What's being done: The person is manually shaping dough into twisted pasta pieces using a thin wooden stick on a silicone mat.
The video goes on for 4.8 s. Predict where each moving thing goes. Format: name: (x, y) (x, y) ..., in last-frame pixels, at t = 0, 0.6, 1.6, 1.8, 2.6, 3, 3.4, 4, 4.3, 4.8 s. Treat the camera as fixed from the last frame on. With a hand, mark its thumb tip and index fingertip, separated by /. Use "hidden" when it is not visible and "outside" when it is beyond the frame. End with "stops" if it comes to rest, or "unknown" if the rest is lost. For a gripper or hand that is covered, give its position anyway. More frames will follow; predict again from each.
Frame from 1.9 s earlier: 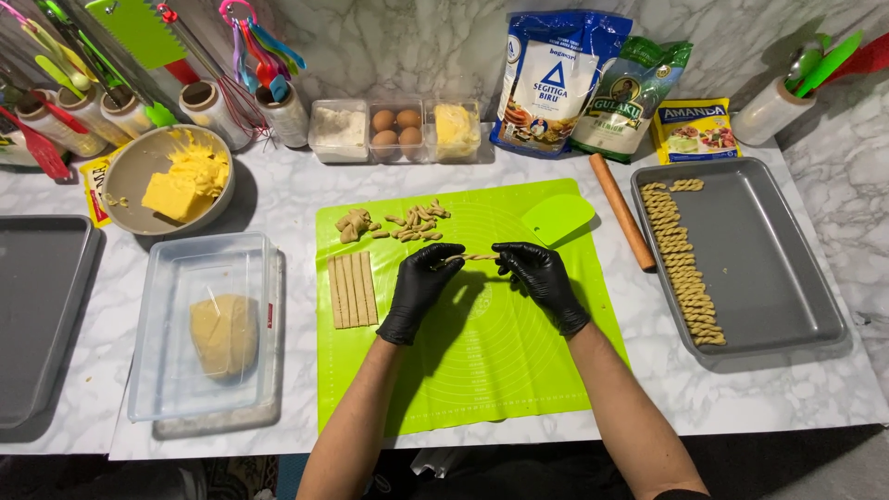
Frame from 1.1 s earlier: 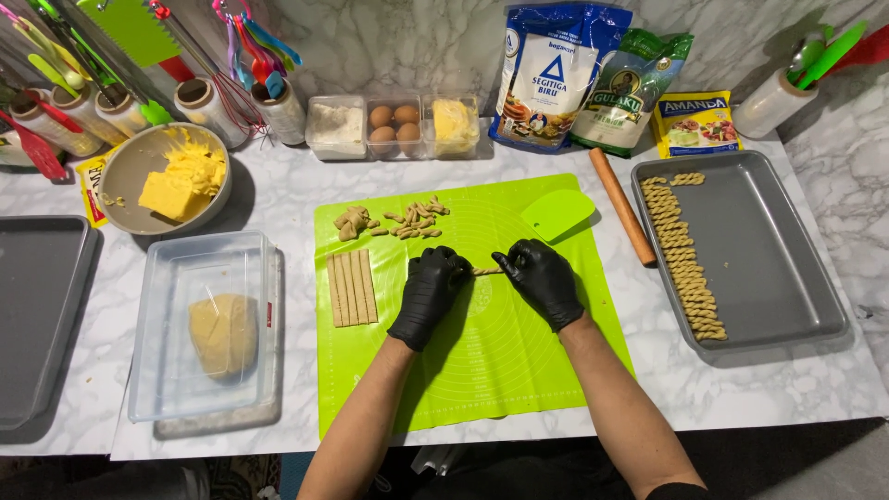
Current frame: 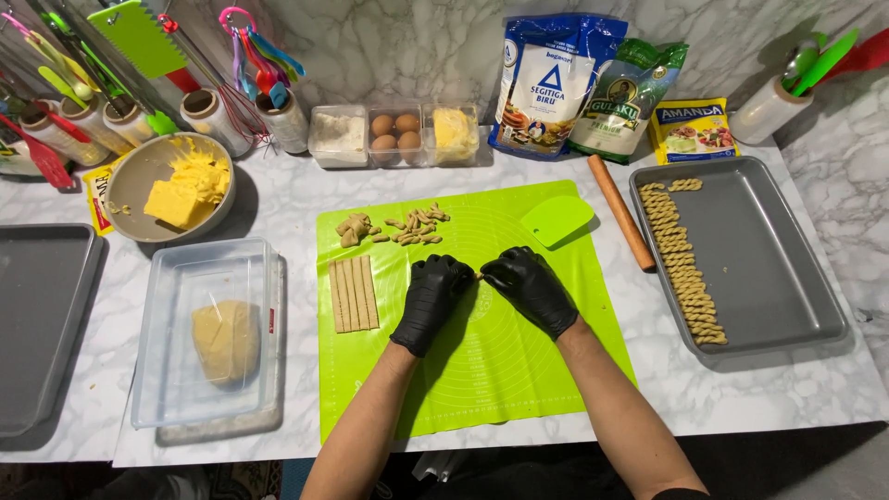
twisted dough piece: (481, 276) (488, 276) (475, 279) (478, 279) (492, 278) (489, 277) (483, 264) (597, 220) (696, 183) (691, 193)
green plastic dough scraper: (557, 219) (557, 219) (490, 268) (484, 266) (573, 201) stops
left hand: (472, 276)/(468, 276) (471, 278)/(467, 271) (468, 278)/(459, 277) (469, 277)/(462, 278) (451, 258)/(452, 249) (477, 277)/(473, 273) (478, 270)/(475, 259) (472, 277)/(475, 257) stops
right hand: (485, 274)/(484, 270) (534, 230)/(554, 234) (487, 254)/(497, 238) (481, 253)/(491, 235) (538, 239)/(546, 217) (492, 274)/(491, 267) (496, 264)/(492, 253) (600, 225)/(596, 210) (695, 183)/(689, 171) (701, 192)/(705, 182)

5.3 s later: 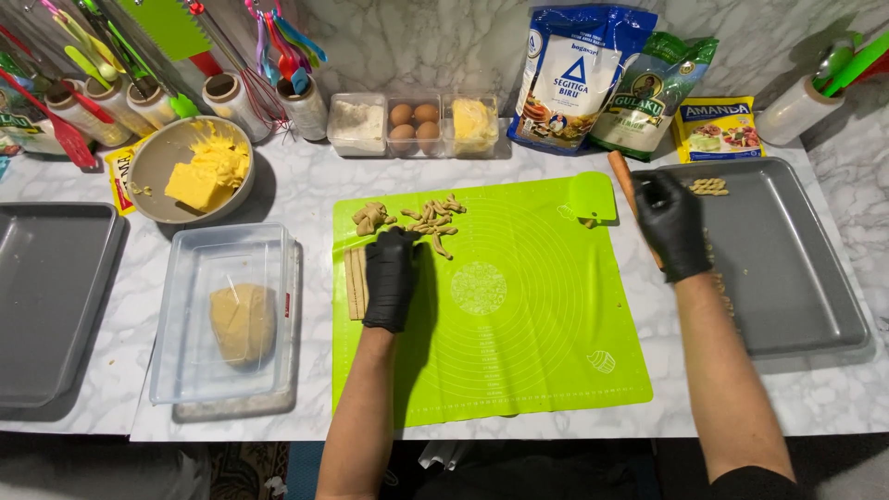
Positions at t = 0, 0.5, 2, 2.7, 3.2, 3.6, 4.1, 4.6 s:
dough strip: (382, 265) (379, 251) (485, 269) (488, 273) (492, 274) (490, 282) stops
left hand: (420, 246)/(419, 237) (381, 250)/(375, 250) (461, 270)/(456, 263) (494, 293)/(478, 261) (493, 294)/(474, 255) (488, 314)/(470, 271) (454, 286)/(456, 282) (498, 296)/(480, 262)
right hand: (636, 180)/(635, 170) (447, 258)/(442, 255) (498, 275)/(495, 259) (492, 280)/(481, 250) (493, 283)/(493, 243) (498, 302)/(496, 258) (509, 272)/(511, 263) (492, 299)/(480, 262)

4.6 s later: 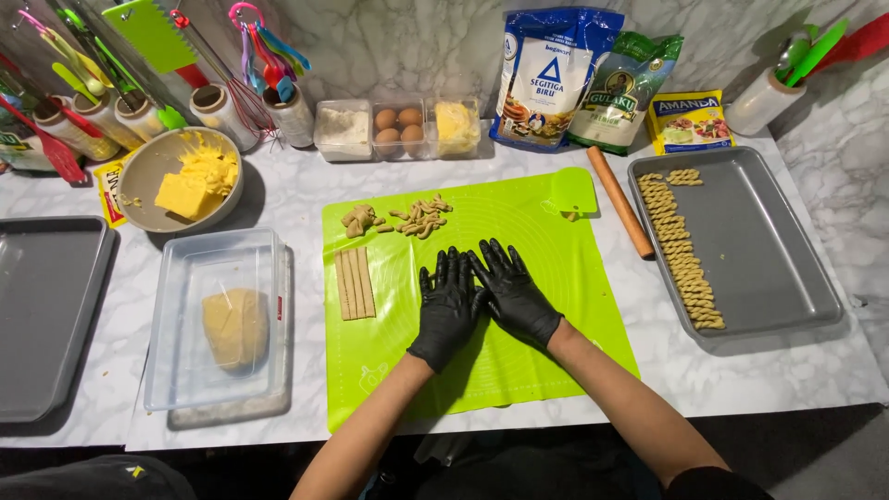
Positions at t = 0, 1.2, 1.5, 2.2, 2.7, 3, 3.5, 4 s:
dough strip: (472, 275) (475, 272) (473, 262) (475, 259) (472, 267) (477, 261) (475, 267) (474, 252)
left hand: (486, 289)/(467, 256) (484, 309)/(467, 273) (476, 285)/(459, 251) (429, 269)/(433, 252) (432, 268)/(433, 253) (427, 278)/(431, 265) (426, 271)/(426, 262) (467, 253)/(470, 241)
right hand: (480, 291)/(467, 256) (478, 311)/(466, 272) (477, 270)/(475, 234) (515, 260)/(520, 249) (522, 285)/(512, 272) (520, 265)/(512, 244) (519, 281)/(521, 271) (490, 249)/(480, 236)

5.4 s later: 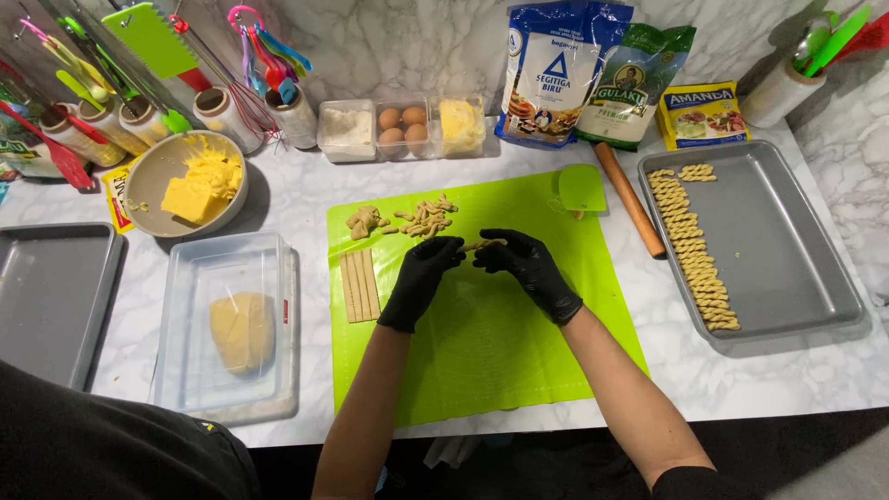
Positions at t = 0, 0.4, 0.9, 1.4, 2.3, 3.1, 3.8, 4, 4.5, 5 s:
green plastic dough scraper: (581, 187) (581, 187) (581, 187) (581, 187) (580, 183) (481, 253) (577, 201) stops
left hand: (458, 248)/(459, 240) (469, 261)/(471, 238) (461, 258)/(466, 253) (469, 258)/(467, 253) (464, 261)/(460, 257) (458, 267)/(450, 270) (426, 240)/(423, 222) (463, 258)/(467, 241) (471, 259)/(467, 261) (470, 260)/(463, 263)
right hand: (485, 253)/(483, 233) (496, 244)/(499, 251) (483, 256)/(481, 246) (489, 251)/(488, 243) (570, 186)/(621, 168) (479, 259)/(486, 236) (574, 207)/(605, 178) (527, 223)/(531, 199) (523, 278)/(527, 261) (751, 446)/(759, 465)

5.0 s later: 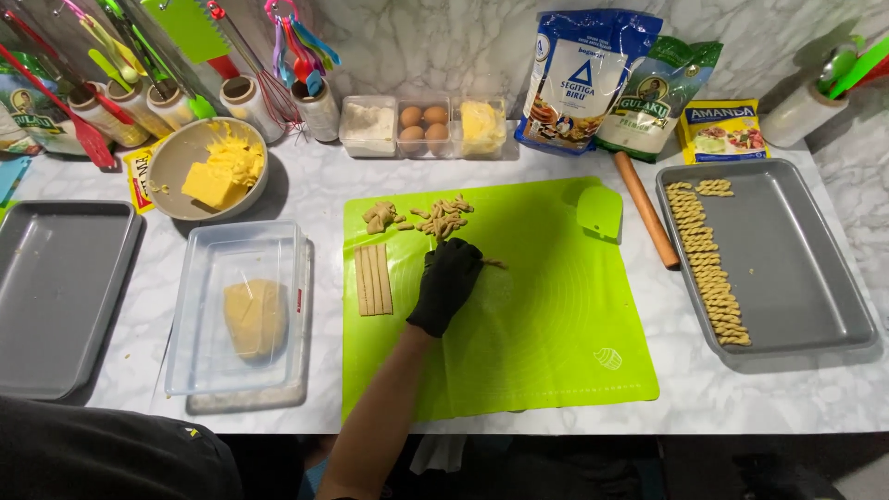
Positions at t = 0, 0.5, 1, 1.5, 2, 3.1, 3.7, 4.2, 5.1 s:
dough strip: (493, 264) (492, 264) (491, 263) (493, 250) (488, 249) (712, 194) (719, 193) (715, 202) (715, 202)
dough strip: (385, 278) (385, 278) (385, 278) (385, 278) (385, 278) hidden (377, 247) (386, 269) (482, 257)
left hand: (482, 261)/(475, 264) (482, 263)/(477, 263) (481, 257)/(477, 258) (483, 257)/(477, 247) (479, 253)/(478, 243) (373, 243)/(371, 240) (380, 250)/(382, 241) (393, 251)/(390, 246) (454, 253)/(455, 247)
right hand: (752, 464)/(759, 484) (657, 490)/(659, 483) (526, 344)/(520, 323) (491, 257)/(488, 246) (491, 252)/(491, 238) (713, 198)/(718, 187) (714, 190)/(715, 182) (448, 270)/(448, 254) (488, 260)/(485, 239)

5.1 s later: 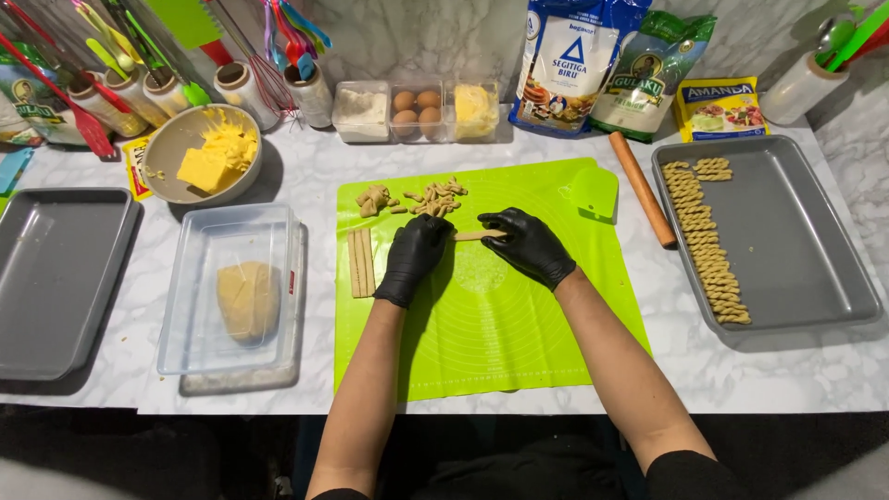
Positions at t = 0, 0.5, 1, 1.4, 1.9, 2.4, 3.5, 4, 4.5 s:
dough strip: (476, 235) (473, 235) (472, 234) (471, 251) (485, 265) (487, 268) (485, 259) (480, 273) (481, 271)
left hand: (450, 234)/(451, 228) (447, 244)/(442, 234) (451, 242)/(450, 235) (451, 254)/(448, 250) (465, 269)/(464, 260) (472, 270)/(467, 268) (448, 269)/(454, 256) (489, 300)/(466, 266) (484, 302)/(463, 262)
right hand: (483, 238)/(480, 217) (493, 238)/(487, 226) (493, 233)/(488, 226) (495, 253)/(490, 244) (500, 263)/(498, 248) (494, 268)/(492, 257) (511, 254)/(513, 249) (488, 292)/(476, 262) (489, 295)/(488, 252)

